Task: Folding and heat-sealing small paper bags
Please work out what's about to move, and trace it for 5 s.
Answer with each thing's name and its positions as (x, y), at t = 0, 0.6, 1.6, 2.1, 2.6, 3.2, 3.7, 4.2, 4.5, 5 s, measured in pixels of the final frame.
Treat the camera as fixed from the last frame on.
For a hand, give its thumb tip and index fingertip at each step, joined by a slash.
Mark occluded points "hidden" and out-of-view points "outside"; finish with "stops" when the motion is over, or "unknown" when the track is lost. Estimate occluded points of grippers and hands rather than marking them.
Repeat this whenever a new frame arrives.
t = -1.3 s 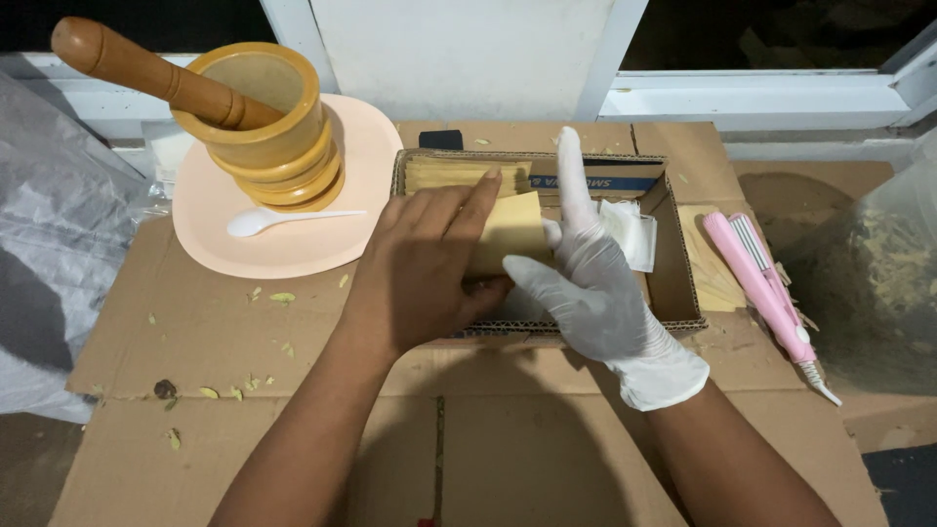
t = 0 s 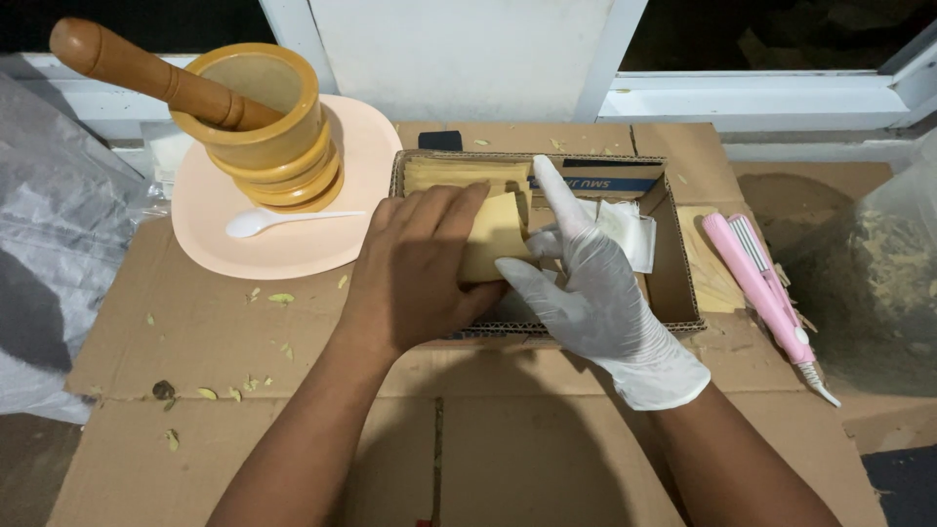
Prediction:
small brown paper bag: (493, 237) (490, 234) (494, 248) (491, 246) (493, 251) stops
white tea bag sachet: hidden hidden (552, 280) (586, 210) (580, 210) (559, 211) (552, 209) (552, 207) (547, 215) (549, 221)
left hand: (498, 287)/(483, 189) (495, 282)/(479, 175) (512, 311)/(486, 194) (523, 313)/(481, 187) (526, 319)/(485, 198) (520, 326)/(489, 204) (525, 324)/(486, 194) (519, 318)/(483, 197) (517, 315)/(478, 195) (510, 312)/(481, 198)
right hand: (500, 261)/(542, 159) (504, 261)/(550, 140) (548, 254)/(544, 259) (602, 231)/(591, 178) (591, 199)/(608, 183) (556, 207)/(577, 180) (563, 218)/(574, 185) (542, 236)/(576, 162) (544, 236)/(592, 148) (539, 241)/(599, 145)

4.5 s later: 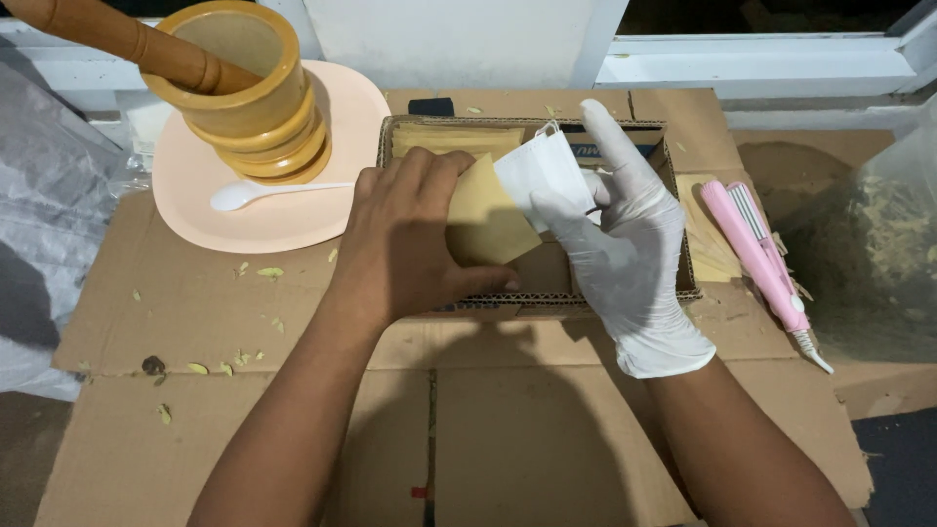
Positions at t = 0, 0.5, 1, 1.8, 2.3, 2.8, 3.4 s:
white tea bag sachet: (542, 179) (544, 186) (533, 190) (525, 199) hidden hidden hidden
left hand: (511, 285)/(469, 161) (504, 283)/(473, 164) (498, 279)/(473, 162) (502, 278)/(479, 163) (496, 276)/(484, 164) (500, 279)/(483, 164) (496, 270)/(481, 166)
right hand: (537, 201)/(589, 106) (533, 206)/(596, 105) (528, 208)/(585, 109) (498, 220)/(574, 96) (500, 231)/(537, 128) (485, 226)/(546, 122) (474, 242)/(543, 119)

